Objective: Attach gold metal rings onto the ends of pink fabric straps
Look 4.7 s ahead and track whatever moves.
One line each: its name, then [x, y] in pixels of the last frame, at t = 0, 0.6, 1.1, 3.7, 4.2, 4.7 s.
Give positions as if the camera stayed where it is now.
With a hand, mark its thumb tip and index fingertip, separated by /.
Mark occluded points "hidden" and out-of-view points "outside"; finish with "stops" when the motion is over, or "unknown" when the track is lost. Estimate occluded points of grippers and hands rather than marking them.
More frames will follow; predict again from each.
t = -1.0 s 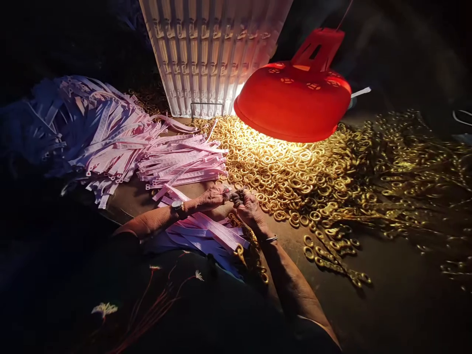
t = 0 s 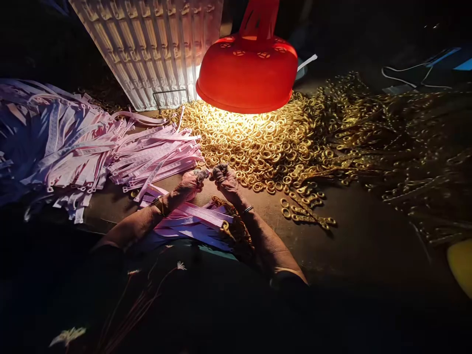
pink fabric strap: [206, 175] [210, 180] [212, 213] [189, 209] stops
gold metal ring clasp: [213, 174] [220, 192] [226, 209] hidden hidden hidden
pink fabric strap: hidden hidden hidden [168, 161] [151, 149] [161, 160]
gold metal ring clasp: hidden hidden hidden [229, 179] [219, 183] [218, 184]
left hand: [212, 170]/[207, 174] [220, 182]/[210, 184] [221, 210]/[210, 211] [166, 165]/[163, 166] [151, 146]/[150, 142] [156, 161]/[153, 161]

